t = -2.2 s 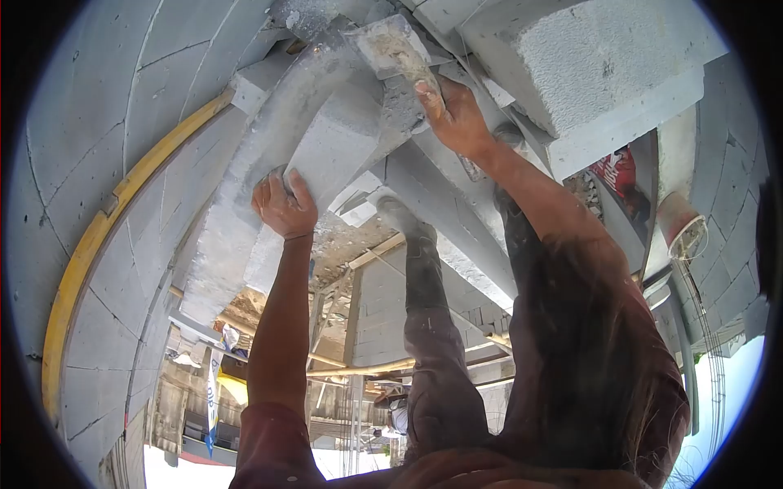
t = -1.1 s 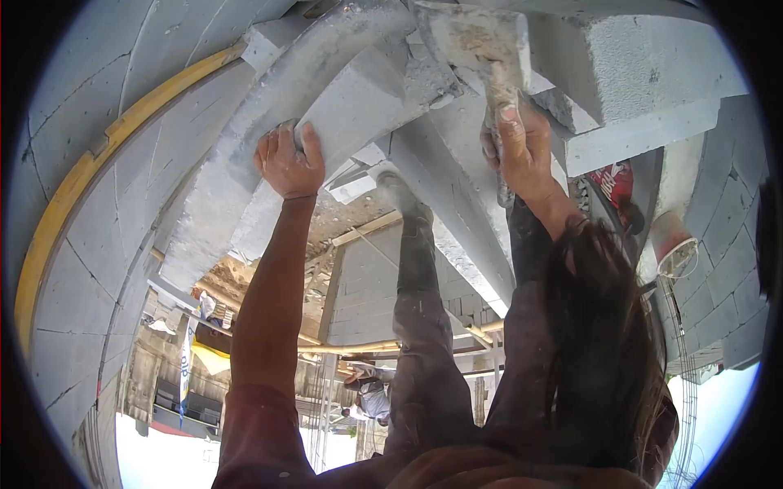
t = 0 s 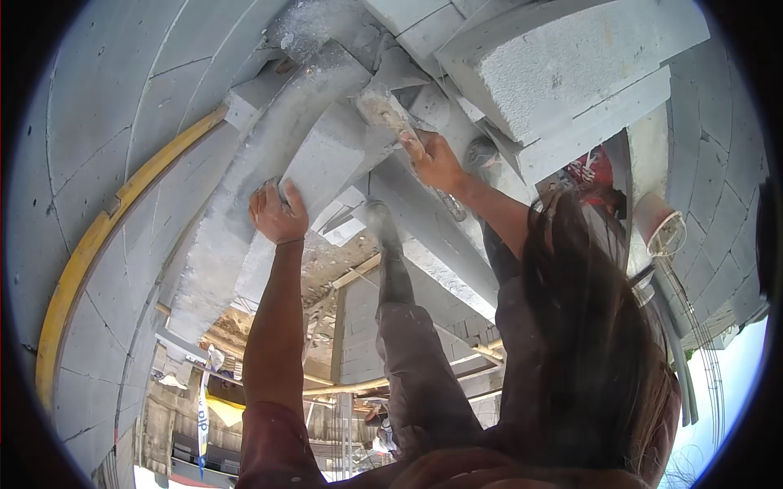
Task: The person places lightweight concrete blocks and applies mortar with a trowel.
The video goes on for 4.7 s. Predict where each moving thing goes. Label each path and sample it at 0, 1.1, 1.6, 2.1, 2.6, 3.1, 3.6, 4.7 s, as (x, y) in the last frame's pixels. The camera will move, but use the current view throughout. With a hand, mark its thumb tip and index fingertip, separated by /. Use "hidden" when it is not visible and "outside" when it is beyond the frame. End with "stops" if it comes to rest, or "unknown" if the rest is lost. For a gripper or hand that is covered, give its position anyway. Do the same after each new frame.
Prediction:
long white concrete block: (301, 189) (324, 291) (379, 431) (575, 455) (655, 411) (649, 398) (653, 387) (699, 327)
metal-handled hatchet: (410, 141) (537, 355) (460, 424) (500, 391) (552, 418) (542, 408) (534, 400) (646, 345)
left hand: (288, 184)/(277, 180) (298, 253)/(254, 221) (313, 365)/(258, 346) (491, 435)/(506, 447) (609, 410)/(654, 395) (636, 394)/(662, 379) (647, 399)/(662, 391) (696, 327)/(711, 313)
right hand: (397, 138)/(407, 157) (548, 354)/(537, 364) (473, 415)/(468, 418) (497, 403)/(492, 408) (563, 423)/(557, 422) (509, 417)/(503, 419) (540, 404)/(533, 404) (648, 353)/(645, 352)

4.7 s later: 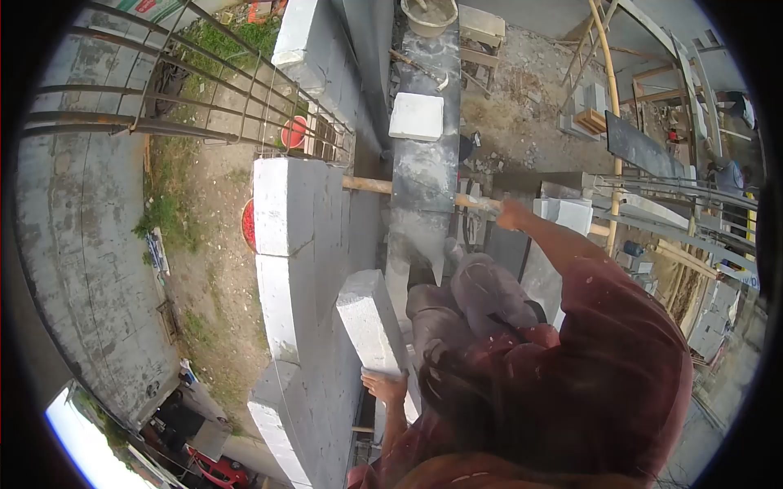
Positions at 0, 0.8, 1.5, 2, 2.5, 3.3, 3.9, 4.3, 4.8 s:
long white concrete block: (373, 330) (394, 228) (427, 194) (423, 177) (420, 167) (397, 187) stops
metal-handled hatchet: (492, 209) (424, 119) stops
white mortar bucket: (414, 360) (414, 360) (414, 360) (414, 360) (414, 360) (414, 360) (414, 360) (414, 363) (391, 383)
left hand: (405, 370)/(362, 372) (407, 257)/(372, 240) (423, 206)/(417, 178) (433, 182)/(440, 165) (431, 165)/(438, 152) (409, 393)/(399, 389) (425, 394)/(430, 397) (392, 363)/(405, 359) (387, 399)/(396, 389)
right hand: (503, 220)/(507, 219) (441, 141)/(443, 130) (504, 281)/(511, 275) (519, 316)/(521, 312) (542, 280)/(542, 279) (398, 297)/(406, 285) (386, 348)/(384, 341) (392, 366)/(392, 356) (395, 373)/(389, 366)

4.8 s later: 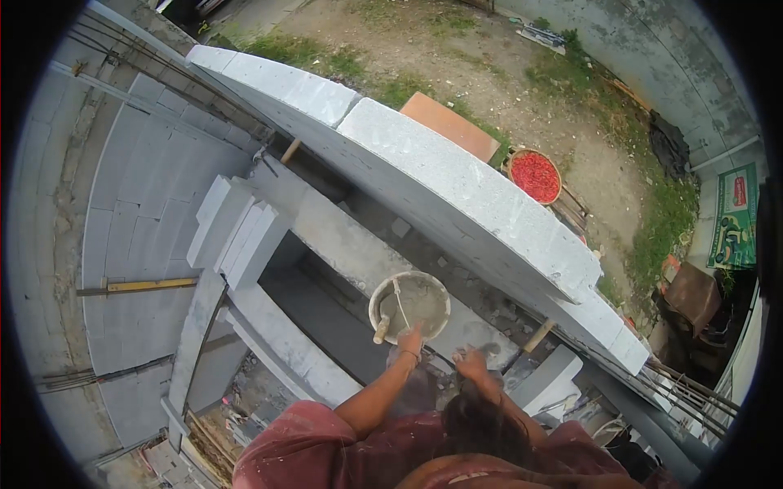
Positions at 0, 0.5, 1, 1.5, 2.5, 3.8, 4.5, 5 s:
white mortar bucket: (410, 308) (479, 339) (493, 364) (498, 373) (480, 361) stops
wooden-handled trowel: (384, 325) (431, 344) (466, 358) (473, 368) (458, 354) (446, 372) (528, 373) (585, 349)
left hand: (416, 320)/(419, 331) (476, 351)/(476, 360) (438, 306)/(433, 305) (450, 330)/(448, 327) (417, 331)/(429, 309) (416, 328)/(433, 309) (430, 328)/(436, 304) (367, 303)/(357, 283)
right hand: (454, 356)/(458, 347) (463, 371)/(476, 354) (489, 374)/(488, 377) (503, 391)/(507, 390) (476, 366)/(471, 365) (458, 395)/(455, 397) (523, 414)/(525, 411) (579, 385)/(593, 382)

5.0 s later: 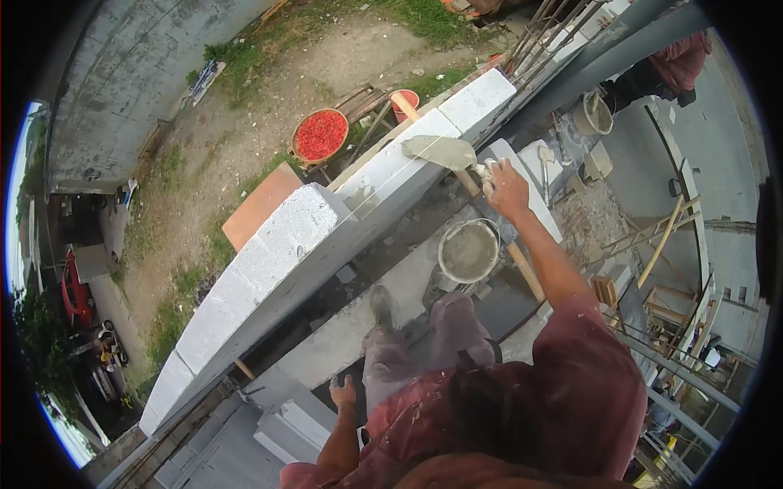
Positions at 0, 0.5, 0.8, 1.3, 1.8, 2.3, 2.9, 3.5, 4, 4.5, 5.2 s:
wooden-handled trowel: (458, 159) (507, 118) (510, 135) (466, 168) (401, 223) (500, 120) (503, 234) (464, 260) (480, 235) (496, 131) (508, 128)
left hand: (350, 374)/(334, 374) (367, 360)/(353, 361) (363, 356)/(350, 357) (340, 354)/(331, 354) (311, 363)/(308, 364) (340, 350)/(334, 351) (376, 324)/(362, 320) (394, 333)/(375, 311) (395, 331)/(375, 308) (390, 334)/(370, 314) (386, 336)/(367, 314)
right hand: (486, 187)/(489, 167) (520, 149)/(522, 134) (513, 168)/(520, 152) (479, 206)/(476, 205) (427, 244)/(432, 238) (510, 144)/(514, 139) (508, 256)/(514, 254) (472, 275)/(471, 274) (494, 260)/(489, 253) (495, 164)/(505, 152) (512, 158)/(518, 151)

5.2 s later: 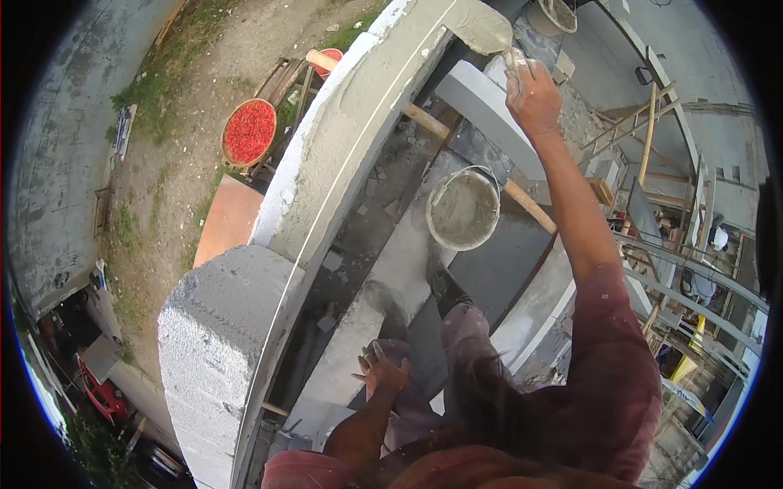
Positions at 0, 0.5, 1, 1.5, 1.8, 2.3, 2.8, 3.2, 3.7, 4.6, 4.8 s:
wooden-handled trowel: (492, 35) (501, 13) outside outside (398, 123) (341, 214) (345, 237) (408, 222) (489, 26) (526, 7) (455, 54)
right hand: (511, 80)/(517, 68) (506, 1)/outside (522, 15)/(517, 15) (522, 7)/(514, 5) (475, 131)/(472, 114) (414, 250)/(416, 230) (408, 283)/(408, 263) (461, 268)/(460, 250) (520, 61)/(523, 54) (558, 28)/(549, 21) (514, 69)/(506, 51)

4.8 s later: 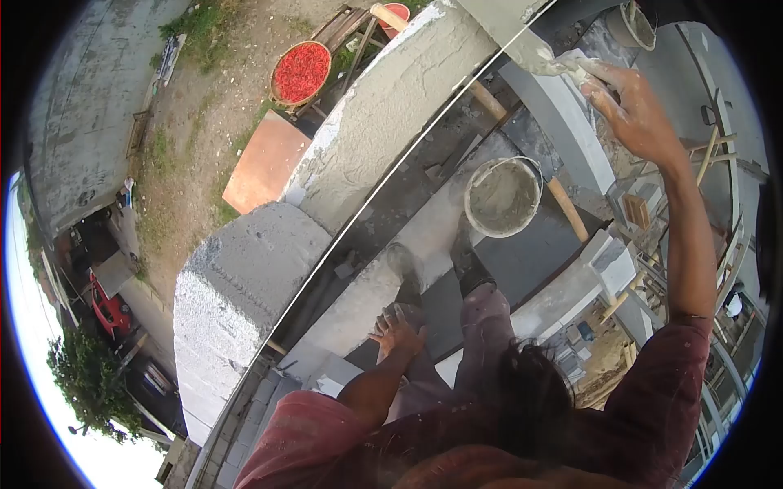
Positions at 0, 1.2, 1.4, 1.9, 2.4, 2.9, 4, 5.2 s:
wooden-handled trowel: (533, 51) (491, 202) (496, 208) (509, 230) (374, 245) (356, 310) (499, 206) (378, 337)
right hand: (592, 87)/(588, 63) (509, 207)/(510, 204) (516, 212)/(515, 207) (533, 235)/(526, 238) (435, 267)/(430, 244) (428, 331)/(422, 305) (521, 209)/(520, 204) (439, 365)/(436, 341)

